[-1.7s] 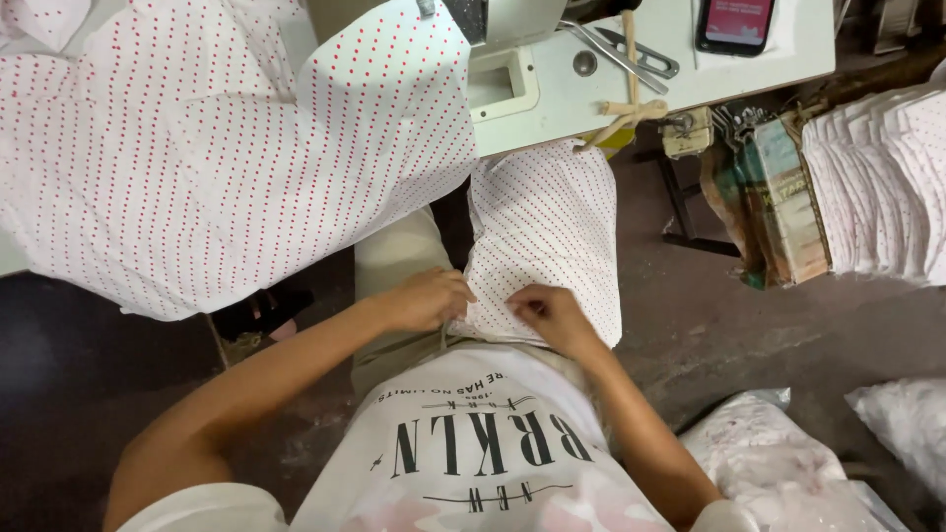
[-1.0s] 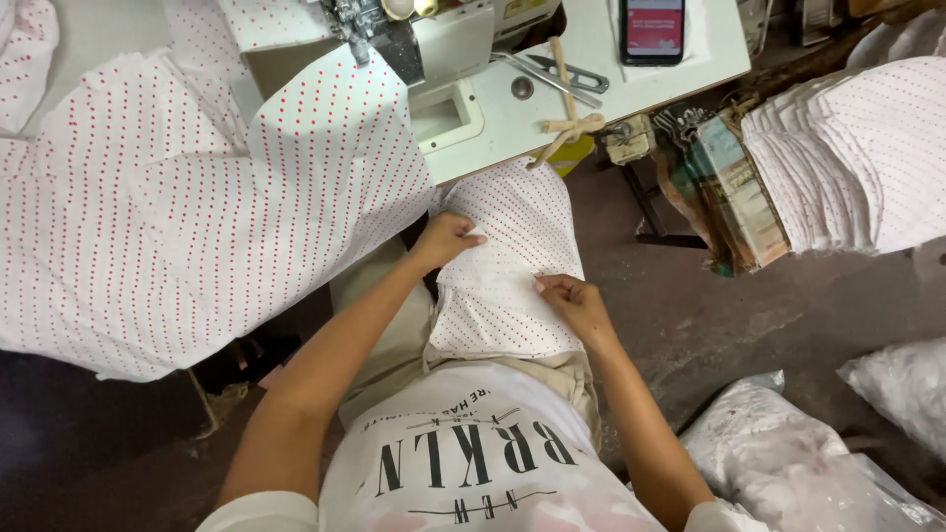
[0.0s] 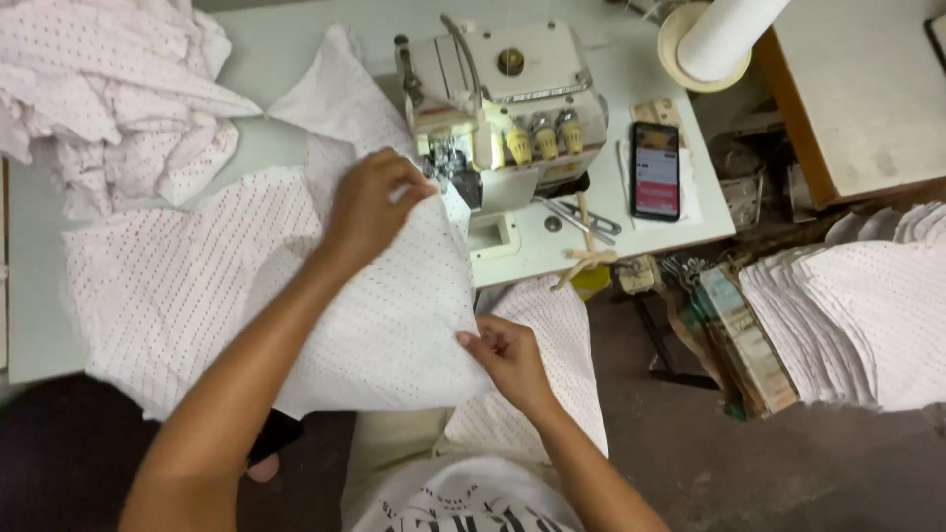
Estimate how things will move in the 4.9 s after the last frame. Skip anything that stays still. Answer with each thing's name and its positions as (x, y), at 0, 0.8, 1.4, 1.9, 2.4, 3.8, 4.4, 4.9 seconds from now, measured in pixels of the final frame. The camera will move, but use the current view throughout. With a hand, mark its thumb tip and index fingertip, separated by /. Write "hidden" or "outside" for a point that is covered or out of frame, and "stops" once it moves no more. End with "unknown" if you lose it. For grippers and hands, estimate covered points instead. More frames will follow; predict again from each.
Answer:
white red-dotted fabric piece: (347, 303) (343, 312) (292, 354) (368, 281) (370, 278) (336, 177) (334, 173) (339, 119)
white red-dotted fabric piece: (377, 318) (344, 339) (301, 363) (377, 281) (375, 279) (336, 178) (334, 173) (339, 119)
left hand: (427, 195)/(419, 191) (254, 264)/(244, 265) (215, 332)/(218, 331) (417, 182)/(407, 168) (455, 213)/(447, 190) (407, 144)/(385, 105) (374, 258)/(363, 233) (314, 212)/(292, 197)
right hand: (457, 339)/(458, 331) (472, 373)/(475, 356) (474, 386)/(477, 376) (468, 296)/(485, 264) (480, 245)/(482, 243) (445, 207)/(447, 234) (481, 265)/(482, 294) (464, 298)/(465, 324)

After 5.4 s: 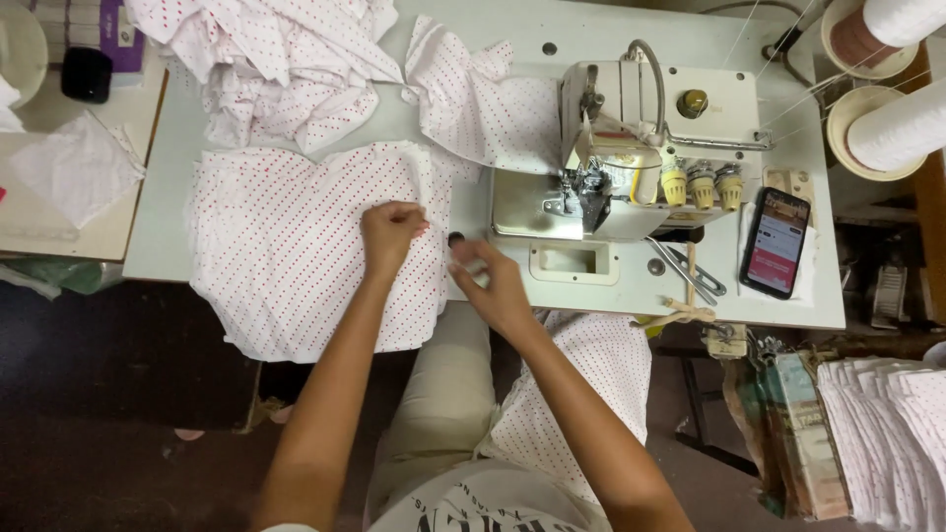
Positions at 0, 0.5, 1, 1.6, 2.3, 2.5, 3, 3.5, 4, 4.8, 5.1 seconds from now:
white red-dotted fabric piece: (318, 251) (314, 248) (274, 278) (447, 304) (492, 278) (492, 278) (492, 278) (492, 278) (492, 278) (492, 278) (499, 293)
white red-dotted fabric piece: (584, 392) (584, 392) (584, 392) (584, 392) (584, 392) (598, 389) (609, 393) (597, 399) (777, 379) (512, 309) (525, 297)
left hand: (423, 213)/(424, 208) (423, 189)/(406, 182) (234, 308)/(222, 308) (543, 234)/(551, 224) (510, 405)/(537, 395) (505, 431)/(507, 432) (532, 437)/(532, 422) (561, 381)/(566, 382) (738, 344)/(762, 333) (578, 214)/(562, 207) (576, 229)/(557, 226)
right hand: (454, 268)/(458, 252) (443, 237)/(458, 194) (339, 340)/(336, 334) (523, 338)/(517, 328) (615, 388)/(610, 382) (619, 419)/(612, 413) (585, 451)/(584, 432) (517, 459)/(518, 463) (787, 423)/(792, 415) (563, 326)/(565, 323) (551, 302)/(551, 297)

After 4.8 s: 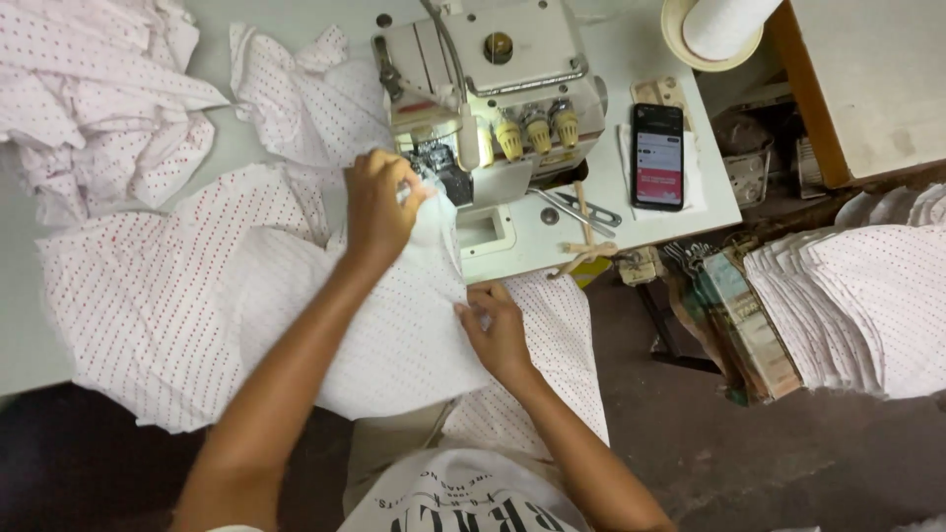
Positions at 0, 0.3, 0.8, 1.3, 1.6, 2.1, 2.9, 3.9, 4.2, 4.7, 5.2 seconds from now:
white red-dotted fabric piece: (340, 303) (370, 299) (322, 375) (236, 430) (359, 312) (368, 275) (345, 223) (313, 159) (318, 138) (294, 108) (294, 108)
white red-dotted fabric piece: (370, 318) (385, 298) (338, 402) (257, 425) (364, 310) (370, 276) (346, 223) (313, 159) (318, 138) (294, 108) (294, 108)
left hand: (433, 193)/(413, 191) (431, 210)/(412, 212) (214, 327)/(203, 326) (102, 391)/(123, 392) (382, 164)/(381, 169) (441, 213)/(434, 188) (288, 225)/(259, 181) (344, 207)/(304, 169) (293, 174)/(300, 164) (302, 218)/(288, 222) (267, 242)/(277, 238)
right hand: (459, 308)/(461, 304) (445, 286)/(444, 281) (480, 397)/(477, 385) (450, 453)/(460, 441) (461, 308)/(471, 293) (464, 245)/(464, 245) (443, 251)/(444, 252) (469, 240)/(470, 273) (475, 270)/(477, 302) (439, 305)/(444, 332) (292, 295)/(287, 236)

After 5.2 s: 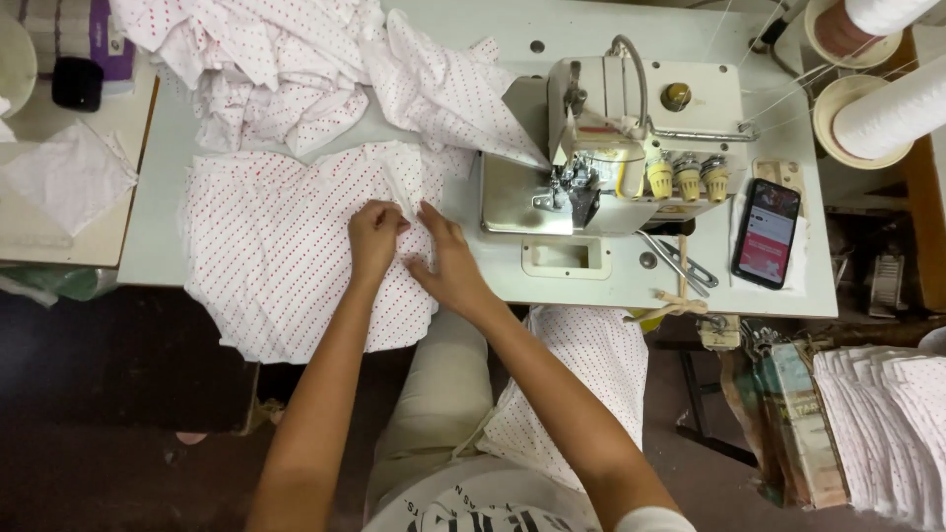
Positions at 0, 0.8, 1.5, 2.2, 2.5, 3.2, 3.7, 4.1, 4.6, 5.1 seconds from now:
white red-dotted fabric piece: (303, 251) (423, 264) (514, 261) (543, 268) (543, 268) (543, 268) (543, 268) (475, 278) (504, 332) (488, 280)
white red-dotted fabric piece: (576, 387) (576, 387) (576, 387) (576, 387) (583, 388) (711, 356) (505, 360) (483, 285) (489, 355) (480, 280)
left hand: (391, 211)/(399, 211) (529, 237)/(532, 239) (522, 293)/(526, 268) (496, 430)/(503, 426) (510, 410)/(512, 407) (631, 331)/(646, 317) (546, 226)/(536, 218) (549, 211)/(535, 199) (412, 250)/(411, 243) (516, 167)/(515, 168)
right hand: (411, 264)/(422, 210) (498, 330)/(493, 320) (577, 370)/(573, 368) (597, 430)/(591, 422) (581, 438)/(580, 425) (788, 412)/(787, 394) (559, 406)/(558, 400) (546, 294)/(550, 289) (589, 382)/(593, 375) (567, 329)/(582, 318)

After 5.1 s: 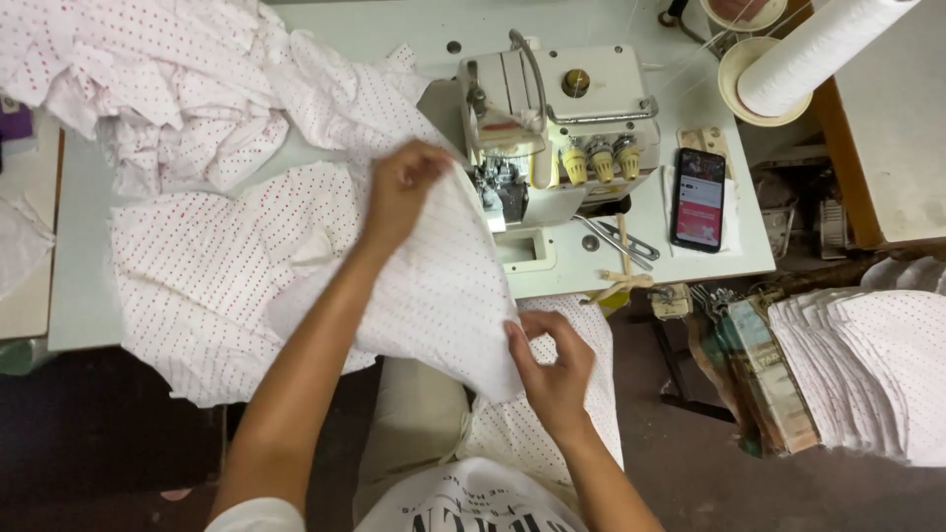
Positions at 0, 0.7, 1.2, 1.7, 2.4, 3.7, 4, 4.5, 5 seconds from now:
white red-dotted fabric piece: (421, 288) (420, 270) (421, 267) (417, 252) (380, 187) (383, 113) stops
white red-dotted fabric piece: (421, 288) (418, 274) (419, 271) (416, 254) (379, 188) (383, 113) stops
white red-dotted fabric piece: (222, 273) (222, 273) (222, 273) (222, 273) (222, 273) (222, 273) (274, 283) (383, 279) (404, 274)
left hand: (437, 171)/(435, 172) (493, 230)/(497, 220) (505, 218)/(505, 192) (445, 238)/(403, 196) (465, 162)/(441, 120) (333, 204)/(336, 189) (316, 216)/(322, 208) (454, 183)/(439, 189) (472, 198)/(465, 170)
right hand: (509, 325)/(520, 313) (494, 267)/(491, 271) (529, 252)/(527, 251) (486, 244)/(487, 245) (491, 220)/(488, 240) (434, 531)/(359, 510) (349, 307)/(354, 233) (462, 312)/(460, 304) (505, 319)/(528, 335)

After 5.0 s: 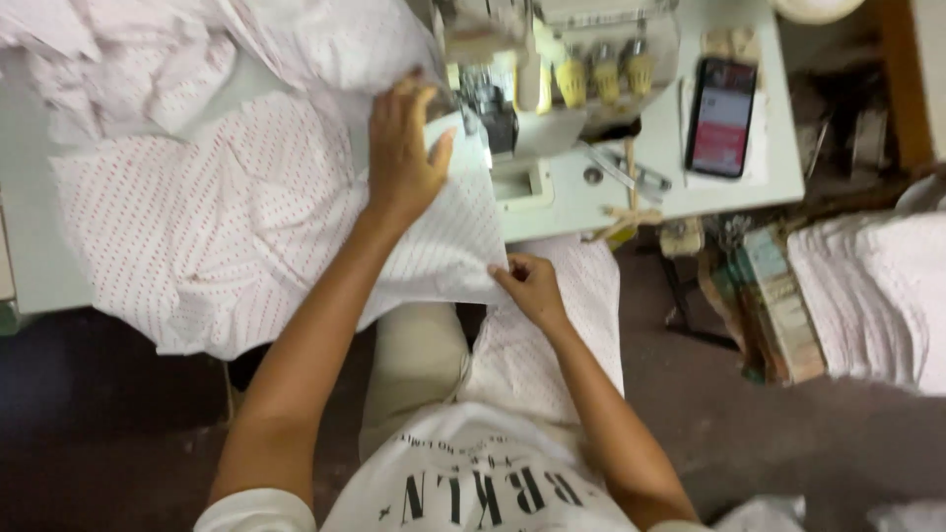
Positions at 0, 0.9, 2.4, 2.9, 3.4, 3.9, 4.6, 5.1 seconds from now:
white red-dotted fabric piece: (377, 222) (382, 216) (397, 243) (422, 275) (364, 307) (401, 213) (399, 226) (402, 219)
white red-dotted fabric piece: (544, 332) (546, 320) (423, 242) (422, 333) (327, 348) (399, 214) (397, 224) (402, 214)
left hand: (446, 130)/(434, 94) (506, 334)/(510, 331) (432, 166)/(436, 167) (270, 259)/(250, 242) (143, 280)/(150, 285) (441, 117)/(428, 107) (453, 174)/(464, 157) (476, 150)/(480, 127)
right hand: (493, 265)/(518, 282) (542, 382)/(546, 359) (476, 282)/(480, 283) (555, 330)/(551, 322) (503, 416)/(523, 413) (484, 231)/(505, 195) (473, 209)/(476, 205) (511, 176)/(514, 172)

